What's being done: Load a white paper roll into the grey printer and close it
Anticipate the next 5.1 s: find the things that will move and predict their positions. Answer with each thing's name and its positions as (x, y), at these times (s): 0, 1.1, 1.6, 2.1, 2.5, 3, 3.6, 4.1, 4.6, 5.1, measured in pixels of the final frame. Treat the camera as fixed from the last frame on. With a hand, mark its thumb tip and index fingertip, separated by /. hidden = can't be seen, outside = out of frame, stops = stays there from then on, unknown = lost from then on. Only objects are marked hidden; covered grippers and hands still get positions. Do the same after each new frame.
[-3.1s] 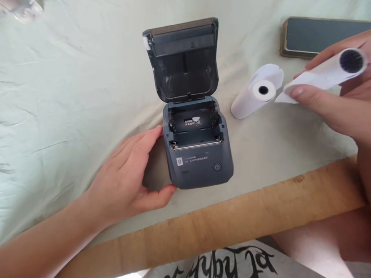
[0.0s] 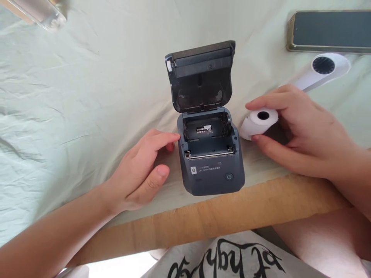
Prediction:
white paper roll with small core: (259, 123) (226, 136) (212, 145) (214, 146) (215, 145) (217, 167) stops
left hand: (170, 171)/(186, 137) (173, 175)/(190, 143) (175, 181)/(192, 138) (193, 200)/(209, 171) (186, 194)/(209, 180) (185, 189)/(206, 171) (182, 178)/(198, 145) (185, 181)/(184, 128) (181, 186)/(183, 141) (189, 214)/(172, 150)
right hand: (255, 133)/(232, 114) (225, 133)/(234, 140) (221, 151)/(220, 164) (239, 134)/(235, 131) (228, 136)/(236, 105) (227, 134)/(221, 114) (223, 142)/(211, 122) (230, 135)/(217, 113) (228, 138)/(219, 115) (239, 153)/(211, 105)

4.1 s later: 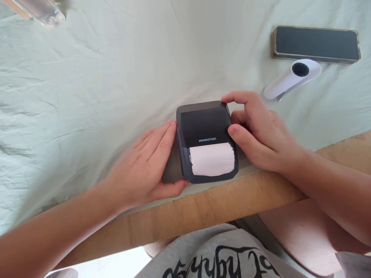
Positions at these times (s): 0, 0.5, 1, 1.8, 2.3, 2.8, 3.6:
white paper roll with small core: (212, 158) (212, 158) (212, 158) (212, 158) (212, 158) (212, 158) (208, 134)
left hand: (182, 174)/(182, 120) (178, 177)/(182, 128) (187, 202)/(172, 135) (173, 172)/(170, 123) (172, 164)/(179, 155) stops
right hand: (224, 127)/(212, 108) (222, 130)/(214, 109) (232, 137)/(206, 99) (228, 135)/(222, 101) (249, 124)/(243, 143) (251, 124)/(212, 104) (211, 125)/(217, 127)

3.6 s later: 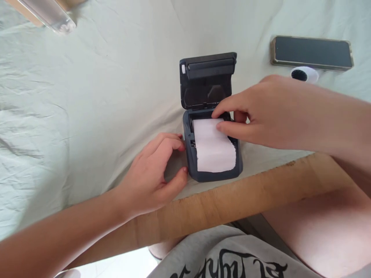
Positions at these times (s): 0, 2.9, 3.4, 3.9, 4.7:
white paper roll with small core: (212, 135) (257, 121) stops
thin white paper roll with wide black core: (303, 75) hidden hidden hidden (214, 138)
left hand: (178, 166)/(186, 154) (174, 159)/(186, 155) (178, 165)/(187, 158) (179, 166)/(188, 148) (188, 186)/(205, 161)

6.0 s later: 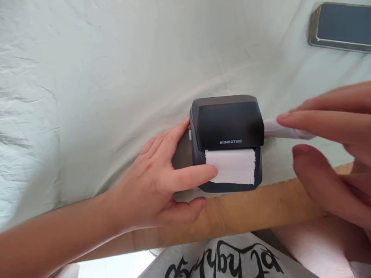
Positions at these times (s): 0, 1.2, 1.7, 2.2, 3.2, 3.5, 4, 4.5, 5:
white paper roll with small core: (287, 130) (287, 130) (302, 98) (319, 64) stops
left hand: (194, 190)/(214, 172) (194, 182)/(216, 137) (191, 181)/(216, 139) (193, 186)/(198, 120) (183, 181)/(211, 117) (192, 202)/(194, 130) (206, 211)/(197, 123) (194, 183)/(199, 121) (192, 180)/(201, 124)
right hand: (296, 148)/(258, 128) (283, 131)/(273, 94) unknown

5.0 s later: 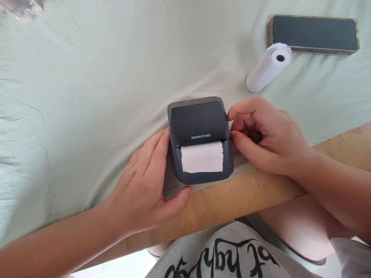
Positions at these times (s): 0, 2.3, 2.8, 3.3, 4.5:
white paper roll with small core: (268, 68) (268, 68) (268, 68) (265, 71) (242, 119)
thin white paper roll with wide black core: (202, 157) hidden (304, 75) stops

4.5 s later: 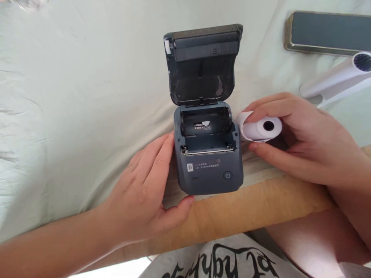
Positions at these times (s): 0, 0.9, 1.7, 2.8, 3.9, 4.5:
grey label printer: (208, 149) (207, 148) (208, 149) (208, 157) (213, 166) (211, 169)
white paper roll with small core: (259, 127) (256, 137) (262, 142) (251, 134) hidden hidden
left hand: (181, 186)/(183, 130) (180, 186)/(183, 129) (182, 187)/(183, 131) (185, 185)/(195, 164) (193, 191)/(183, 131) (182, 192)/(184, 136)
right hand: (250, 138)/(237, 132) (251, 144)/(235, 131) (252, 147)/(228, 133) (241, 150)/(231, 123) (243, 150)/(247, 143) (221, 147)/(229, 167)

